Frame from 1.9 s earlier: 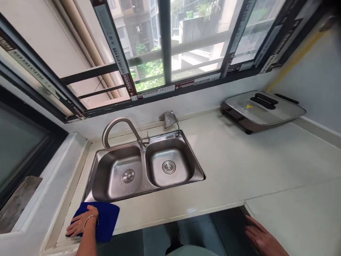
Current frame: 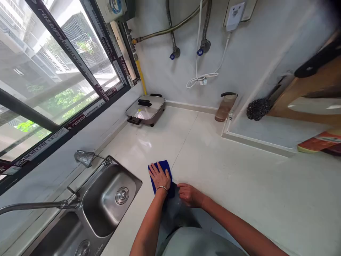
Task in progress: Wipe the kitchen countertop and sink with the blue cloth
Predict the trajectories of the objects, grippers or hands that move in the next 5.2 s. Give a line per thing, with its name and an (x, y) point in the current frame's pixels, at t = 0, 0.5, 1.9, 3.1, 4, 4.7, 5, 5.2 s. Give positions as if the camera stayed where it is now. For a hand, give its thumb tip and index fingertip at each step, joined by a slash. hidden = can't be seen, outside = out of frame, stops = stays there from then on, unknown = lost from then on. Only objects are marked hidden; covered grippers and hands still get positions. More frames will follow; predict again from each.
blue cloth: (161, 178) (160, 180) (229, 199) (195, 178) (227, 198) (273, 220) (317, 239) outside
left hand: (166, 171)/(157, 164) (167, 190)/(164, 170) (234, 223)/(242, 197) (194, 194)/(203, 174) (219, 199)/(230, 182) (201, 194)/(214, 181) (205, 194)/(216, 180) (207, 193)/(217, 181)
right hand: (182, 197)/(182, 201) (229, 208)/(221, 200) (242, 203)/(243, 195) (246, 201)/(242, 192) (241, 211)/(239, 197) (248, 212)/(256, 199) (287, 229)/(296, 214) (319, 243)/(330, 227)

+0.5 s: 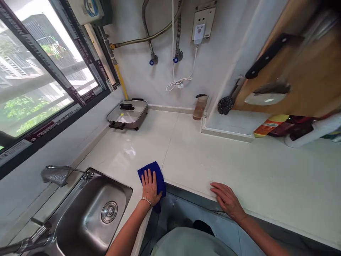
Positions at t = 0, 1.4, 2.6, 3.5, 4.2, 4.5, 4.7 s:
blue cloth: (152, 183) (217, 187) (185, 174) (215, 186) (252, 196) (282, 203) (305, 210)
left hand: (160, 192)/(155, 172) (224, 209)/(227, 183) (186, 190)/(192, 168) (209, 189)/(215, 171) (193, 189)/(203, 173) (197, 187)/(204, 172) (198, 187)/(205, 172)
right hand: (219, 196)/(211, 190) (228, 188)/(227, 180) (230, 185)/(226, 178) (228, 195)/(225, 182) (233, 194)/(237, 181) (263, 201)/(265, 187) (284, 206)/(287, 191)

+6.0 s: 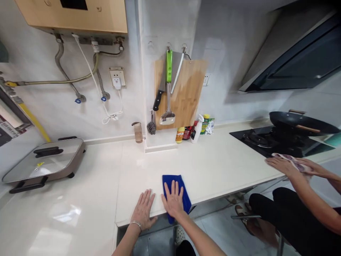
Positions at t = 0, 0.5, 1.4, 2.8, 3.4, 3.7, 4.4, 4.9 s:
blue cloth: (176, 194) (201, 188) (229, 170) (188, 159) (176, 194) (184, 195) (186, 173) (158, 169)
right hand: (163, 196)/(166, 183) (193, 190)/(191, 180) (218, 162)/(222, 158) (179, 155)/(182, 149) (161, 192)/(162, 180) (175, 199)/(172, 187) (176, 166)/(181, 161) (148, 166)/(151, 159)

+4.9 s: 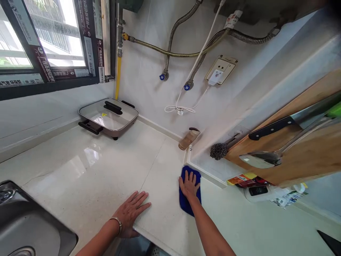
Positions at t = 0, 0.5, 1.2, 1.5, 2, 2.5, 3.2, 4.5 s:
blue cloth: (190, 191) (171, 211) (186, 246) (178, 240) (150, 220) (176, 235) outside (196, 244)
left hand: (134, 237)/(151, 204) (136, 238)/(150, 204) (138, 237)/(152, 204) (139, 237)/(152, 204) (137, 233)/(150, 201) (140, 228)/(152, 200) (140, 226)/(153, 200) (147, 221)/(158, 199)
right hand: (181, 178)/(187, 172) (157, 201)/(160, 187) outside/(183, 242) outside/(173, 233) (140, 237)/(146, 213) outside/(174, 233) outside outside/(193, 242)

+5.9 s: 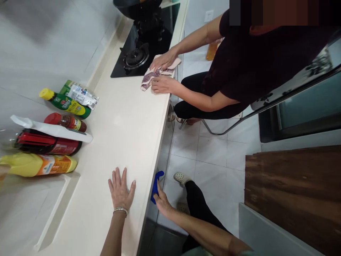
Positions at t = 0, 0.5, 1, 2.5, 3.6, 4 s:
blue cloth: (157, 187) (159, 185) (162, 153) (149, 250) outside outside
right hand: (153, 193)/(153, 179) (156, 188)/(157, 177) (161, 159)/(161, 147) (142, 250)/(142, 238) outside outside

